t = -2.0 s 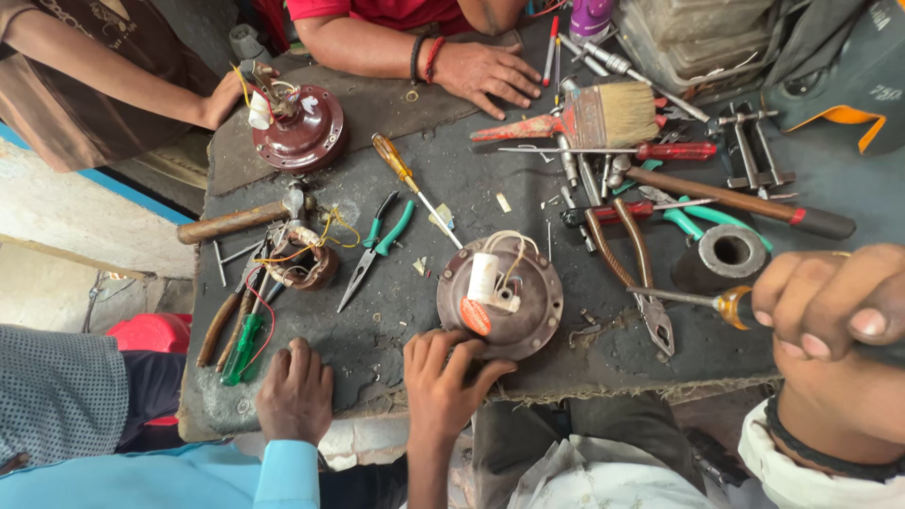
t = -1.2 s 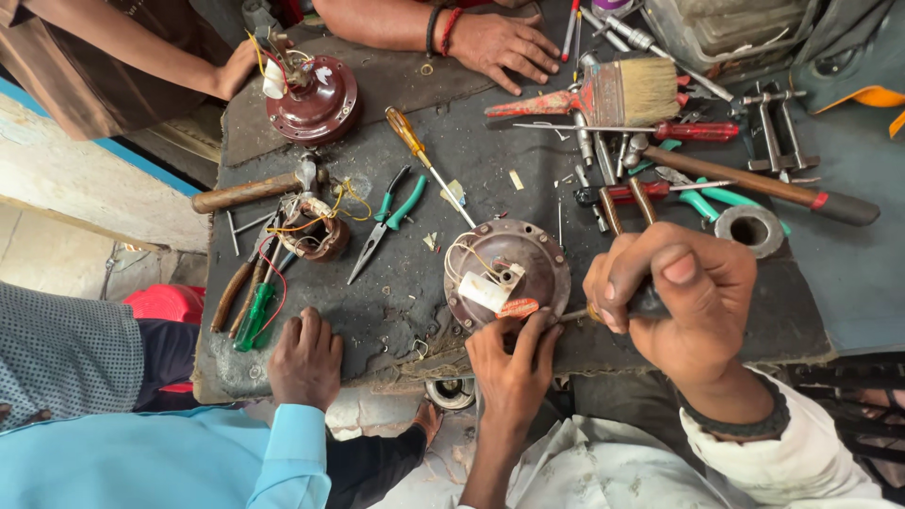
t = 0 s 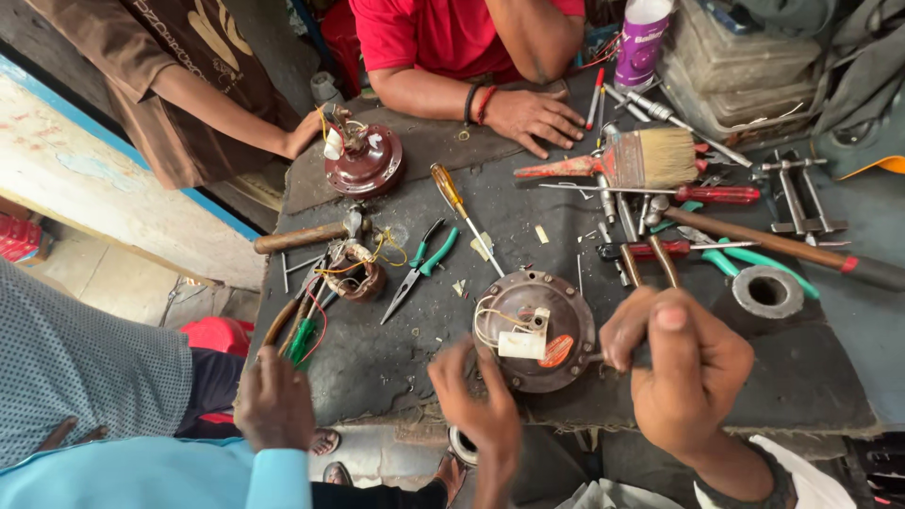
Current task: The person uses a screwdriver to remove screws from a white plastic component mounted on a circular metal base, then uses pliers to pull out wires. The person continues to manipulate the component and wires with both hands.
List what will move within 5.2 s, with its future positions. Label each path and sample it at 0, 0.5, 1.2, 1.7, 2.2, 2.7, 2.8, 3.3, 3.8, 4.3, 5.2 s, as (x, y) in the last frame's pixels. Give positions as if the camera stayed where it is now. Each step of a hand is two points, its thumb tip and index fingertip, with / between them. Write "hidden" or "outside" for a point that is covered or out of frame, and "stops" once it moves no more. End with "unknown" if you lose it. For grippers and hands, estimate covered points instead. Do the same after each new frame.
screwdriver with black and amber handle: (608, 356) (629, 370) (600, 333) (607, 342) (615, 353) hidden hidden hidden hidden (628, 329) (652, 355)
left hand: (490, 352)/(476, 339) (478, 299)/(479, 287) (485, 296)/(489, 284) (486, 298)/(487, 285) (484, 300)/(485, 285) (486, 301)/(486, 286) (485, 301)/(486, 286) (484, 300)/(486, 285) (485, 301)/(485, 287) (487, 316)/(475, 300) (595, 353)/(590, 333)
right hand: (664, 311)/(625, 343) (667, 334)/(627, 363) (671, 344)/(650, 380) (619, 380)/(624, 411) (679, 388)/(672, 417) (638, 358)/(633, 386) (653, 320)/(628, 347) (651, 344)/(615, 364) (647, 367)/(620, 382) (689, 320)/(646, 318) (723, 336)/(647, 307)

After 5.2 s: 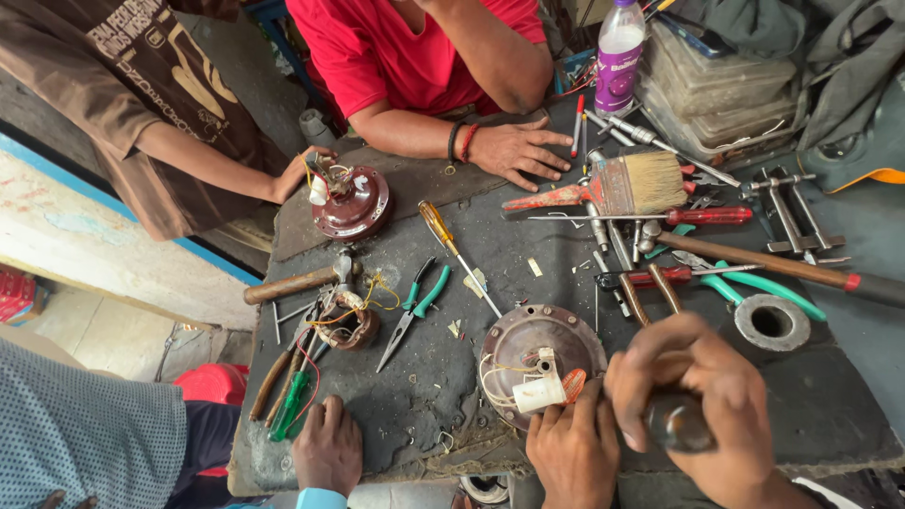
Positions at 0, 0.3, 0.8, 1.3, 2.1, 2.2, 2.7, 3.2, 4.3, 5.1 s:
screwdriver with black and amber handle: (662, 414) (671, 401) (657, 407) (644, 381) (653, 376) (663, 401) (659, 423) (656, 404) (805, 399) (711, 422)
left hand: (602, 396)/(595, 375) (601, 394)/(593, 374) (600, 396)/(592, 373) (603, 393)/(593, 373) (604, 397)/(593, 376) (604, 396)/(592, 375) (597, 392)/(592, 371) (597, 389)/(587, 380) (652, 439)/(661, 420) (584, 430)/(556, 420)
right hand: (736, 392)/(650, 359) (718, 366)/(653, 371) (725, 389)/(652, 361) (703, 364)/(666, 344) (714, 350)/(663, 349) (735, 366)/(673, 342) (755, 454)/(658, 368) (718, 414)/(679, 378) outside outside/(798, 425)

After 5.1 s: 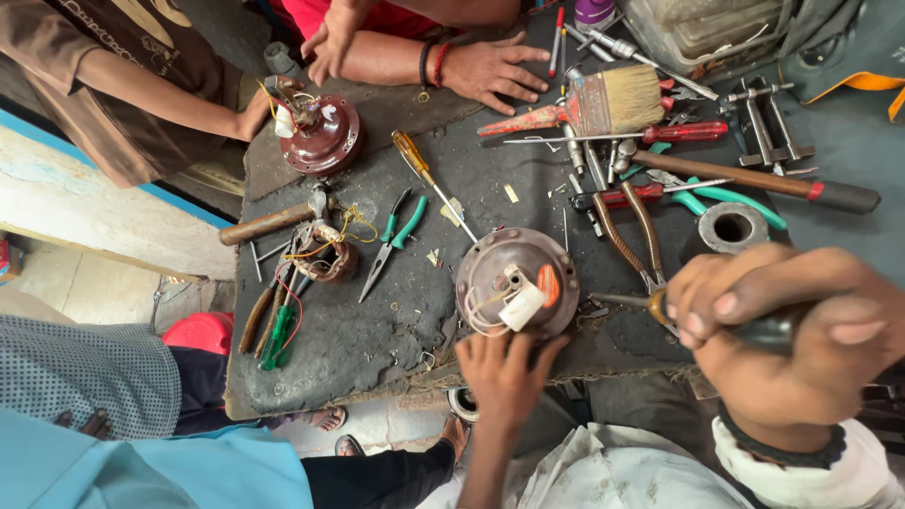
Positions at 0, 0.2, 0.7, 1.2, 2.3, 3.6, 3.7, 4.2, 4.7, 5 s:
screwdriver with black and amber handle: (669, 307) (626, 307) (603, 307) (597, 307) hidden (563, 336) (566, 337) (582, 341) (601, 346) (581, 349)
left hand: (560, 336)/(533, 329) (585, 303)/(567, 300) (574, 327)/(554, 310) (569, 330)/(557, 317) (558, 344)/(551, 321) (564, 336)/(553, 325) (569, 339)/(551, 324) (564, 335)/(550, 314) (575, 339)/(557, 313) (573, 337)/(562, 316)
right hand: (855, 316)/(752, 303) (745, 289)/(668, 303) (685, 265)/(633, 296) (654, 263)/(613, 291) (599, 313)/(598, 358) (623, 432)/(637, 423) (599, 405)/(600, 413) (600, 360)/(588, 401) (640, 343)/(592, 310) (611, 356)/(586, 334)

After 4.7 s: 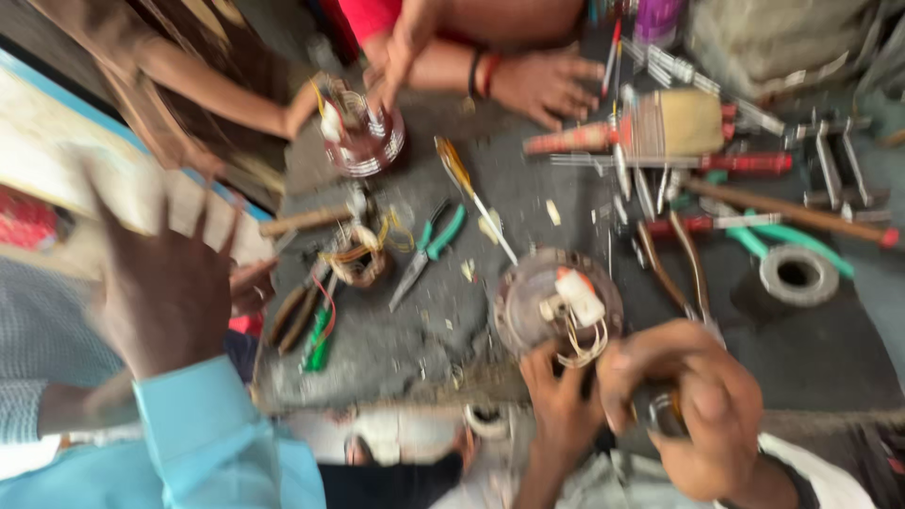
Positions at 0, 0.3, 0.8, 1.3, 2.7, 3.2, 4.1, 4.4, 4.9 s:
screwdriver with black and amber handle: (653, 403) (629, 403) (671, 438) (680, 408) (721, 325) (708, 333) (699, 323) stops
left hand: (604, 382)/(588, 353) (601, 379)/(592, 357) (598, 378)/(594, 353) (597, 382)/(595, 355) (638, 396)/(647, 364) (636, 413)/(642, 386) (641, 411)/(680, 450) (642, 430)/(659, 456) outside
right hand: (700, 407)/(644, 363) (665, 415)/(633, 386) (700, 398)/(650, 399) (711, 394)/(697, 371) (757, 346)/(812, 338) (738, 354)/(797, 366) (728, 340)/(779, 354) (736, 340)/(781, 354) (731, 333)/(775, 349)

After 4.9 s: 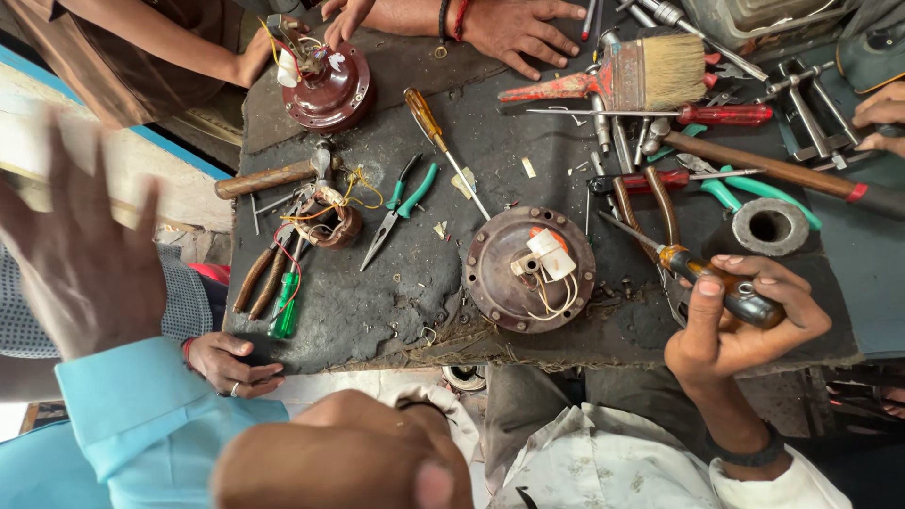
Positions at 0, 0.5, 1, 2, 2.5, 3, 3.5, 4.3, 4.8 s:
screwdriver with black and amber handle: (686, 264) (681, 258) (678, 260) (670, 252) (673, 252) (666, 248) (676, 256) (672, 254) (680, 249)
left hand: (439, 492)/(422, 489) outside (235, 398)/(203, 385) (148, 266)/(103, 242) (263, 263)/(287, 222) (283, 283)/(290, 265) (282, 271)/(284, 262) (292, 287)/(302, 282) (295, 289)/(301, 293)
right hand: (718, 274)/(762, 289) (714, 269)/(758, 282) (712, 271)/(755, 281) (705, 263)/(747, 271) (705, 261)/(746, 268) (705, 260)/(749, 264) (710, 264)/(752, 270) (707, 265)/(748, 270) (713, 261)/(755, 265)

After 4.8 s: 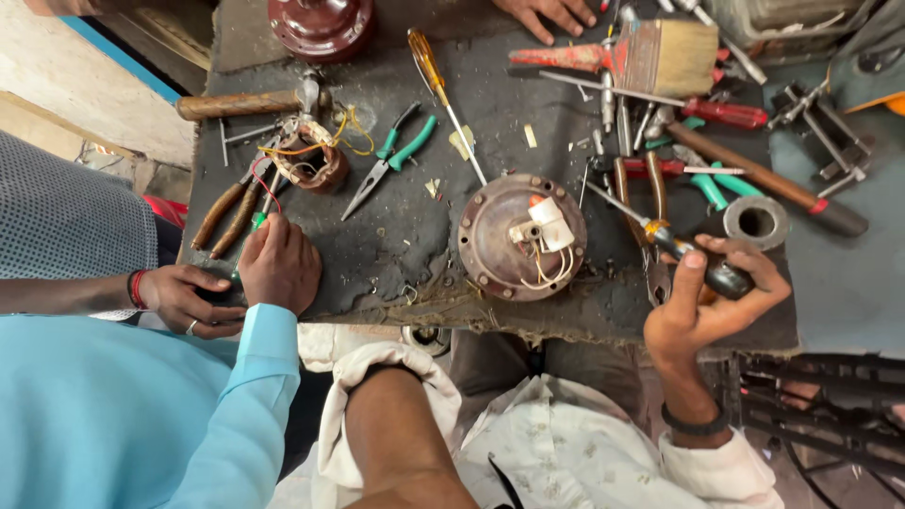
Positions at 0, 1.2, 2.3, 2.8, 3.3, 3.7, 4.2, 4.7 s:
screwdriver with black and amber handle: (667, 238) (694, 240) (727, 280) (733, 289) (715, 290) (703, 296) (664, 294) (689, 265)
left hand: (267, 226)/(273, 231) (281, 213)/(290, 224) (492, 309)/(460, 226) (565, 299)/(492, 220) (549, 312)/(490, 229) (560, 300)/(499, 238) (563, 297)/(541, 272) (556, 299)/(550, 274)
right hand: (696, 252)/(732, 260) (732, 264)/(779, 271) (814, 307)/(875, 297) (819, 315)/(883, 300) (806, 306)/(873, 293) (790, 298)/(859, 287) (695, 282)/(756, 276) (717, 249)/(780, 241)

